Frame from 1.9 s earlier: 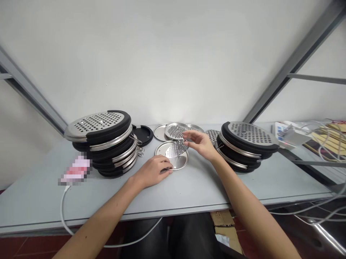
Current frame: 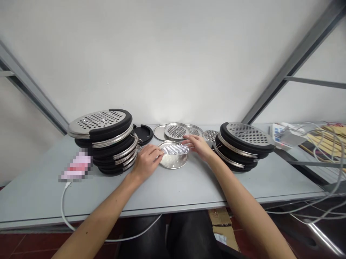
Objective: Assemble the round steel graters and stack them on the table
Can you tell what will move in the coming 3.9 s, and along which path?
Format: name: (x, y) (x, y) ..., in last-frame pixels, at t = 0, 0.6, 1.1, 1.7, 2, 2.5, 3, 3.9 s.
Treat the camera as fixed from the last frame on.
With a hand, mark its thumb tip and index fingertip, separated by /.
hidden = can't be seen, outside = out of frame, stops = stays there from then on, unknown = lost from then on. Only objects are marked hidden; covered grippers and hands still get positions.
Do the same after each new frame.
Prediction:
thin perforated steel disc: (175, 149) (177, 150) (175, 153) (173, 156) stops
left hand: (161, 154)/(163, 157) (165, 157)/(167, 148) (168, 169)/(165, 146) (169, 170)/(165, 153) (169, 171)/(165, 155) (169, 171)/(165, 149) (170, 168)/(166, 150) (168, 167)/(166, 148)
right hand: (185, 136)/(183, 137) (185, 139)/(187, 134) (182, 143)/(181, 140) (178, 145)/(177, 146) (176, 147)/(177, 148) (172, 152)/(173, 146) (182, 146)/(179, 146) (183, 150)/(181, 152)

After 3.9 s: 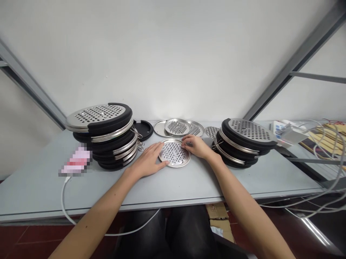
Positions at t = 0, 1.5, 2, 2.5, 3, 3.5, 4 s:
right hand: (183, 146)/(181, 148) (184, 147)/(180, 148) (181, 146)/(180, 150) (184, 139)/(182, 135) (185, 139)/(182, 136) (189, 132)/(191, 132) (189, 131)/(191, 129)

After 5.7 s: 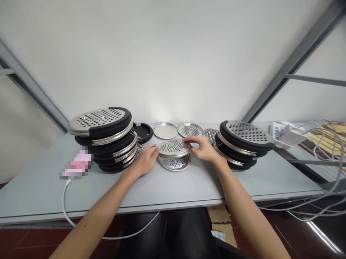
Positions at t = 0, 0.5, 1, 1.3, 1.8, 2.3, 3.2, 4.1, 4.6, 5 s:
left hand: (159, 147)/(161, 153) (171, 171)/(164, 151) (170, 170)/(163, 150) (167, 165)/(162, 148) (167, 164)/(164, 149) (167, 166)/(165, 144) (169, 166)/(166, 143) (168, 167)/(165, 146) (167, 161)/(165, 149) (167, 161)/(166, 151)
right hand: (192, 148)/(183, 142) (194, 157)/(182, 144) (190, 156)/(184, 141) (185, 166)/(183, 142) (182, 162)/(182, 139) (183, 163)/(182, 140) (184, 165)/(183, 141) stops

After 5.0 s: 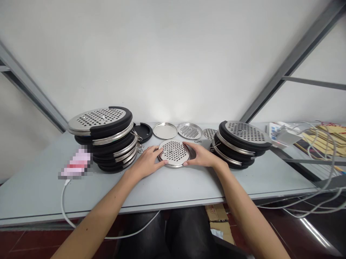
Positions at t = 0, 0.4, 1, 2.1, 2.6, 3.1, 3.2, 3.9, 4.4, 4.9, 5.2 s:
shallow round steel dish: hidden hidden hidden (174, 155) (173, 154) (175, 151) (176, 149) (177, 153) (175, 145) (176, 148) (174, 153)
rimmed perforated steel grater lid: (174, 152) (174, 152) (174, 152) (173, 147) (173, 147) (175, 145) (176, 145) (177, 149) (175, 141) (176, 143) (174, 147)
left hand: (167, 161)/(165, 150) (167, 161)/(165, 150) (169, 167)/(165, 148) (168, 159)/(171, 148) (168, 157)/(170, 148) (166, 155)/(169, 146) (166, 154)/(168, 145) (166, 155)/(170, 147) (162, 148)/(161, 141) (167, 153)/(166, 141) (167, 156)/(172, 148)
right hand: (185, 165)/(182, 142) (184, 166)/(182, 143) (184, 164)/(181, 142) (182, 157)/(178, 145) (182, 156)/(178, 145) (181, 151)/(181, 137) (183, 149)/(183, 136) (182, 154)/(180, 147) (185, 148)/(185, 141) (188, 147)/(184, 142) (183, 151)/(178, 146)

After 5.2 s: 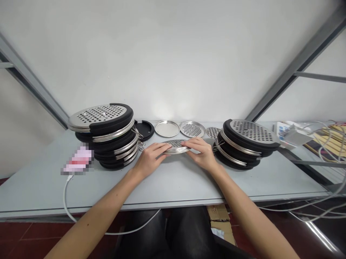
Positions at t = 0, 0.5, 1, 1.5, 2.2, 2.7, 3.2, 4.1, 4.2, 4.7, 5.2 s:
shallow round steel dish: (176, 151) (176, 144) (177, 146) (176, 144) (176, 144) (175, 141) (177, 141) hidden hidden hidden hidden
rimmed perforated steel grater lid: (176, 145) (176, 140) (177, 141) (176, 141) (176, 142) (175, 137) (177, 137) (177, 147) (175, 147) (175, 150) (175, 150)
left hand: (168, 154)/(173, 146) (163, 147)/(165, 138) (168, 152)/(170, 141) (164, 148)/(168, 141) (165, 149)/(168, 142) (163, 146)/(164, 138) (162, 145)/(164, 138) (166, 155)/(171, 150) (167, 156)/(171, 152) (168, 160)/(171, 157) (171, 168)/(175, 159)
right hand: (185, 149)/(180, 144) (187, 145)/(185, 138) (191, 144)/(186, 138) (188, 144)/(187, 135) (188, 145)/(186, 134) (190, 142)/(187, 134) (193, 142)/(189, 134) (183, 155)/(180, 144) (182, 156)/(179, 145) (181, 163)/(178, 145) (182, 153)/(180, 145)

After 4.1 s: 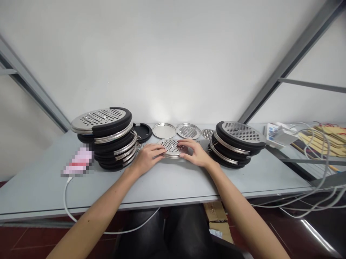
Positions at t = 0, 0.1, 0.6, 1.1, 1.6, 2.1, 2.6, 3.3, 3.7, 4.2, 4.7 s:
round black grater cover: (141, 133) (141, 133) (141, 133) (141, 133) (141, 133) (141, 133) (141, 133) (143, 126) (161, 124) (171, 135) (171, 143)
left hand: (163, 156)/(167, 151) (164, 157)/(168, 153) (165, 161)/(168, 158) (168, 168)/(172, 159) (166, 160)/(167, 148) (167, 161)/(168, 148) (165, 163)/(162, 149) (163, 163)/(162, 150) (162, 162)/(162, 150) (162, 151)/(164, 140) (163, 154)/(162, 137)
right hand: (179, 155)/(177, 145) (178, 156)/(176, 146) (177, 163)/(175, 146) (178, 153)/(176, 146) (180, 147)/(180, 146) (183, 145)/(183, 144) (162, 135)/(157, 131) (154, 134)/(150, 133) (172, 136)/(168, 131) (176, 144)/(171, 137) (171, 152)/(167, 145)

